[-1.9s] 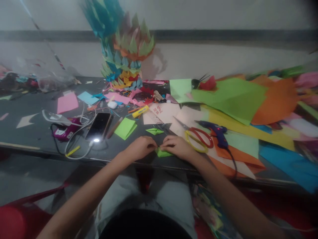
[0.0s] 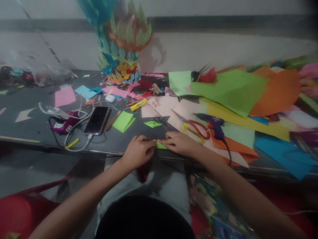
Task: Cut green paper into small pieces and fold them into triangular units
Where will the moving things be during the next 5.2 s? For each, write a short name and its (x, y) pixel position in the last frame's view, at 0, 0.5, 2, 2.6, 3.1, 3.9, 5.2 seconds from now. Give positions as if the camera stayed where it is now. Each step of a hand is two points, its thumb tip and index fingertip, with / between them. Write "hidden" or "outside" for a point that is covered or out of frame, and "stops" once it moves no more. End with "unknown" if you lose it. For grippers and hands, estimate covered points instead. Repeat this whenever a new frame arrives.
left hand: (153, 148)/(157, 144) (156, 147)/(157, 146) (157, 146)/(158, 143) (156, 148)/(158, 145) (155, 152)/(155, 153) (159, 157)/(158, 149) (157, 154)/(159, 148)
right hand: (164, 144)/(157, 142) (169, 145)/(164, 143) (164, 145)/(160, 147) (161, 142)/(160, 144) (162, 143)/(161, 145) (161, 143)/(161, 145) (160, 142)/(158, 142)

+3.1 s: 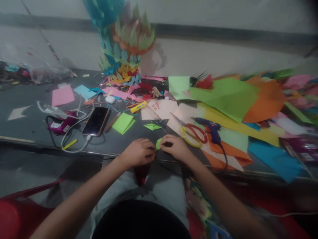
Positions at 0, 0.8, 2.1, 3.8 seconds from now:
left hand: (154, 155)/(154, 155) (158, 159)/(157, 151) (156, 156)/(158, 151) (152, 146)/(156, 146)

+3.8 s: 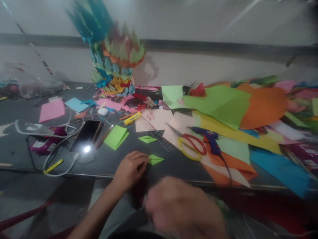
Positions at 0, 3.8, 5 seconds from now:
small green folded paper piece: (155, 159) (149, 139) (149, 139)
small green paper sheet: hidden (147, 156) (154, 162)
left hand: (146, 162)/(151, 162) (139, 164)/(140, 165) (145, 154)/(146, 155)

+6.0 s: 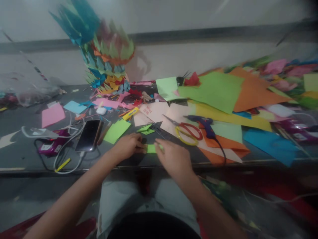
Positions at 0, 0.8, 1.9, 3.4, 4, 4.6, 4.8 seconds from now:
small green paper sheet: (153, 149) (155, 151) (160, 155) (159, 156) (159, 157) (160, 159) (160, 160)
left hand: (145, 151)/(146, 148) (145, 151)/(149, 144) (151, 150)/(148, 142) (154, 153)/(156, 150) stops
right hand: (157, 145)/(156, 144) (167, 158)/(165, 160) (162, 148)/(158, 139) (160, 151)/(156, 149) (159, 151)/(156, 150) (159, 150)/(155, 150) (158, 151)/(157, 153)

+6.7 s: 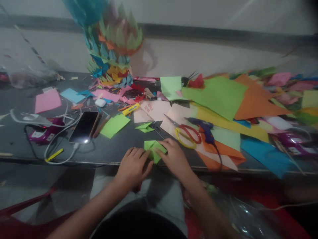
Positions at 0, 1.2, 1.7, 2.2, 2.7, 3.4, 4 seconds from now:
small green paper sheet: (155, 150) (154, 144) (148, 151) (149, 154) stops
left hand: (151, 162)/(151, 153) (146, 151)/(145, 152) (141, 143)/(140, 144) (144, 149)/(145, 148) (144, 155)/(146, 152) (144, 155)/(146, 152) (148, 156)/(147, 148)
right hand: (156, 147)/(156, 143) (157, 141)/(157, 141) (153, 143)/(154, 146) (151, 150)/(147, 150) (151, 150)/(147, 151) (152, 150)/(146, 151) (151, 153)/(152, 154)

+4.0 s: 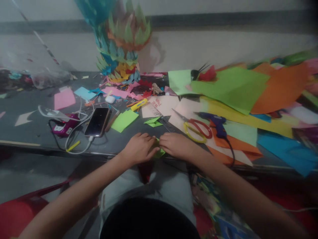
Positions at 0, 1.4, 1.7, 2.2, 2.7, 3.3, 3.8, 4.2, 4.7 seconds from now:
left hand: (158, 149)/(156, 142) (152, 139)/(154, 137) (150, 139)/(152, 140) (149, 140)/(152, 142) (149, 142)/(149, 143) (147, 142)/(146, 143) (153, 155)/(155, 145) (151, 153)/(152, 142) (152, 152)/(153, 142)
right hand: (161, 146)/(161, 148) (160, 145)/(158, 140) (157, 140)/(157, 139) (160, 138)/(157, 138) (157, 143)/(154, 143) stops

